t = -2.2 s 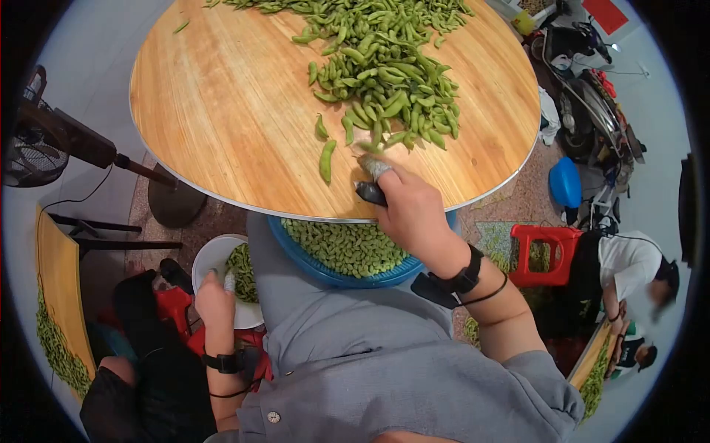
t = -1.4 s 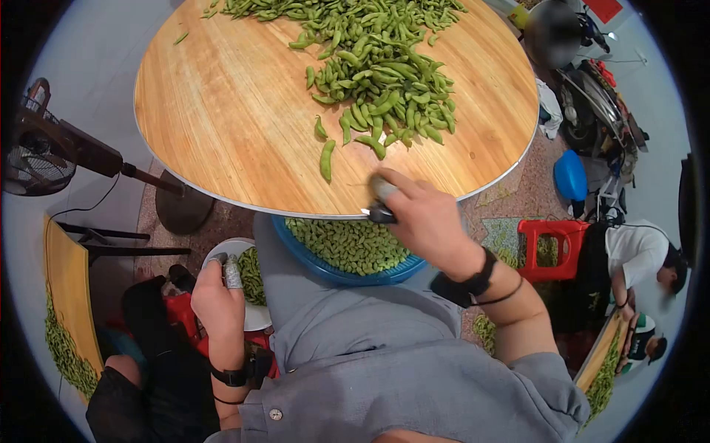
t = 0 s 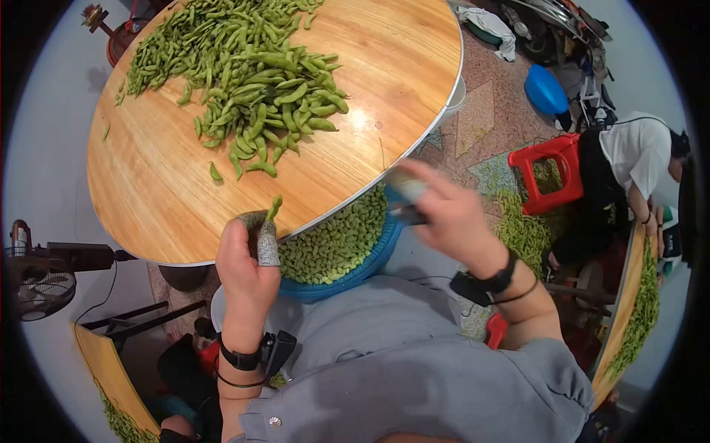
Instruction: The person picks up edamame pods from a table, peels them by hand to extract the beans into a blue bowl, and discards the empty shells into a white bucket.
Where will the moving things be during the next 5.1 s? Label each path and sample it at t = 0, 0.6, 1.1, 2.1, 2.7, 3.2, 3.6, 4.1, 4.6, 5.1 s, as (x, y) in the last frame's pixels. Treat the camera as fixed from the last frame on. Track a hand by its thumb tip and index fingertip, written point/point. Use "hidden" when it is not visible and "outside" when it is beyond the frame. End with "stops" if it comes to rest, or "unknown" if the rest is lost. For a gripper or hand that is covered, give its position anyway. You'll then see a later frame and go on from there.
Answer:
small black-handled knife: (408, 215) (397, 234) (357, 245) (338, 266) (328, 270) (330, 273) (322, 260) (324, 248) (321, 246) (384, 189)
long green edamame pod: (273, 212) (341, 247) (329, 258) (327, 273) (312, 268) (316, 272) (302, 256) (314, 259) (315, 261) (231, 296)
left hand: (266, 232)/(260, 224) (329, 265)/(335, 265) (327, 281)/(328, 271) (320, 291)/(322, 278) (310, 285)/(309, 274) (314, 283)/(307, 280) (300, 271)/(295, 266) (302, 283)/(307, 278) (312, 279)/(319, 276) (232, 309)/(230, 294)
right hand: (415, 213)/(404, 184) (381, 242)/(372, 217) (350, 258)/(339, 240) (333, 278)/(316, 266) (332, 282)/(316, 274) (332, 279)/(315, 271) (328, 275)/(307, 263) (322, 264)/(327, 245) (329, 270)/(330, 250) (369, 197)/(363, 177)

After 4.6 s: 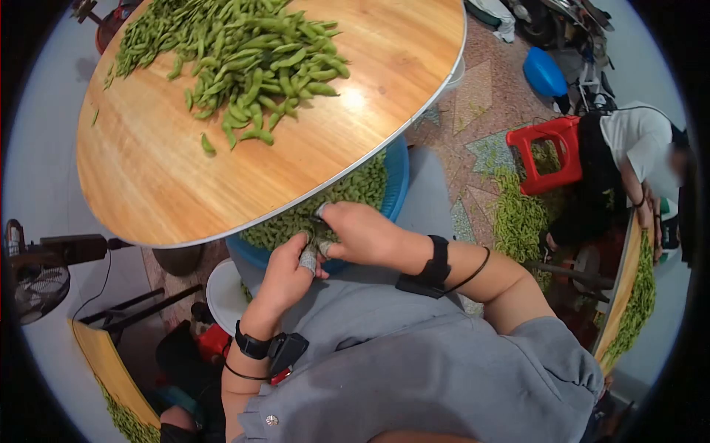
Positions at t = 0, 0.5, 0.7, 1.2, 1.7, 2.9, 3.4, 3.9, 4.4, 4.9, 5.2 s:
small black-handled knife: (321, 219) (390, 155) (482, 110) (258, 143) (260, 143) (299, 153) (329, 215) (331, 241) (320, 227) (332, 226) (322, 224)
long green edamame pod: (314, 236) (226, 277) hidden hidden hidden hidden hidden hidden hidden hidden hidden
curved green edamame pod: (257, 135) (257, 135) (257, 135) hidden hidden (274, 174) (293, 210) (303, 237) (298, 230) (309, 242) (312, 247)
left hand: (311, 255)/(319, 252) (227, 291)/(224, 275) (214, 319)/(203, 301) (225, 241)/(227, 224) (219, 205)/(221, 191) (263, 195)/(275, 185) (295, 243)/(301, 221) (303, 262)/(298, 258) (297, 238)/(285, 235) (307, 257)/(318, 253) (309, 269)/(319, 261)
right hand: (330, 244)/(330, 223) (374, 163)/(368, 142) (469, 113)/(466, 105) (269, 153)/(269, 138) (263, 152)/(265, 134) (294, 171)/(277, 152) (349, 244)/(302, 217) (341, 261)/(301, 239) (331, 245)/(304, 234) (322, 239)/(314, 233) (326, 244)/(325, 225)

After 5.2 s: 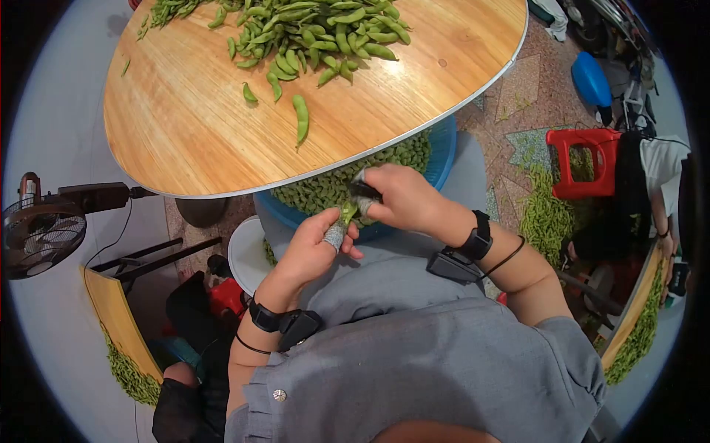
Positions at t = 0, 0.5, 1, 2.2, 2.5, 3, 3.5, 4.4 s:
small black-handled knife: (364, 190) (365, 210) (359, 211) (353, 182) (289, 99) (358, 193) (366, 194) (382, 198)
plump green edamame pod: (302, 119) (302, 119) (302, 119) (302, 119) (310, 141) (326, 181) (339, 186) (349, 195)
left hand: (342, 236)/(354, 229) (335, 221)/(335, 215) (333, 227)/(332, 222) (245, 272)/(237, 253) (267, 241)/(257, 216) (323, 203)/(335, 201) (339, 210)/(332, 214) (344, 210)/(346, 211)
right hand: (365, 212)/(366, 192) (369, 226)/(368, 214) (363, 227)/(366, 211) (352, 196)/(355, 182) (288, 113)/(301, 97) (362, 213)/(338, 183) (369, 214)/(337, 187) (398, 220)/(365, 203)

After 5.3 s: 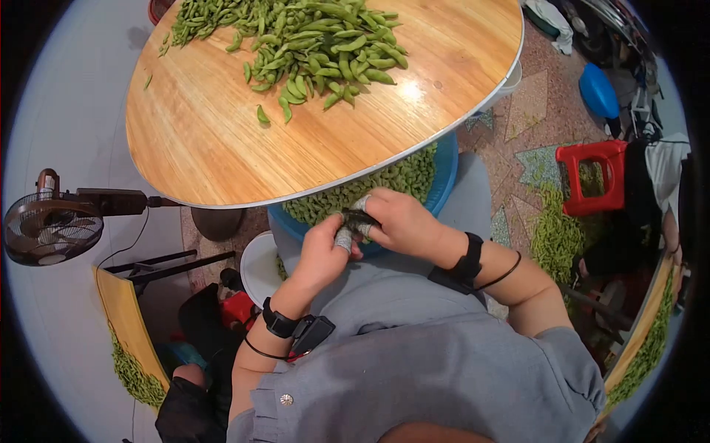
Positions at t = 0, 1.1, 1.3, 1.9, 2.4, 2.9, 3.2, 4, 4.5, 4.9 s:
small black-handled knife: (361, 218) (280, 146) (247, 118) (341, 202) (353, 201) (365, 197) (370, 207) (380, 198) (366, 200) (380, 199)
short green edamame pod: (262, 115) (262, 115) (275, 135) (324, 209) (336, 197) (343, 200) (347, 207) (353, 213) stops
left hand: (343, 240)/(353, 233) (242, 278)/(236, 264) (248, 261)/(242, 238) (304, 224)/(310, 222) (331, 212)/(334, 209) (333, 213)/(340, 207) (340, 218)/(335, 210) (345, 235)/(337, 228) (338, 229)/(340, 223) (339, 224)/(337, 224)
right hand: (369, 227)/(365, 213) (282, 157)/(282, 143) (262, 128)/(262, 118) (342, 223)/(321, 191) (362, 222)/(336, 185) (369, 216)/(341, 194) (373, 224)/(349, 210) (367, 217)/(370, 217) (362, 224)/(366, 216) (368, 218)/(372, 205)

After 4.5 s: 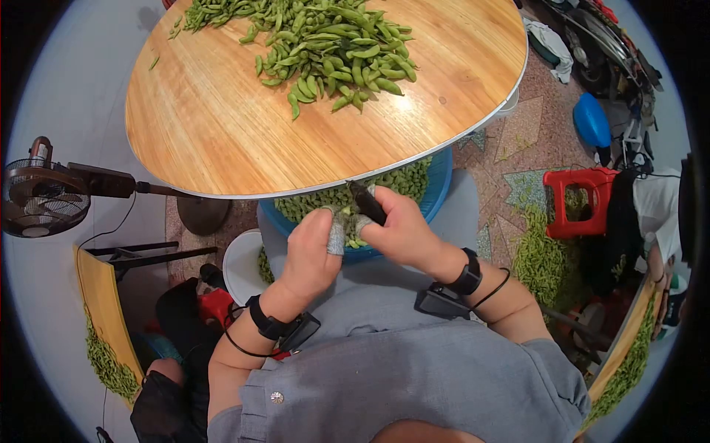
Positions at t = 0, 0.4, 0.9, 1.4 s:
small black-handled knife: (366, 203) (378, 204) (378, 196) (358, 99)
left hand: (336, 228)/(338, 222) (335, 224)/(334, 224) (337, 220)/(337, 222) (234, 277)/(226, 268)
right hand: (361, 225)/(364, 218) (365, 221)/(369, 209) (370, 212)/(372, 201) (363, 110)/(370, 99)

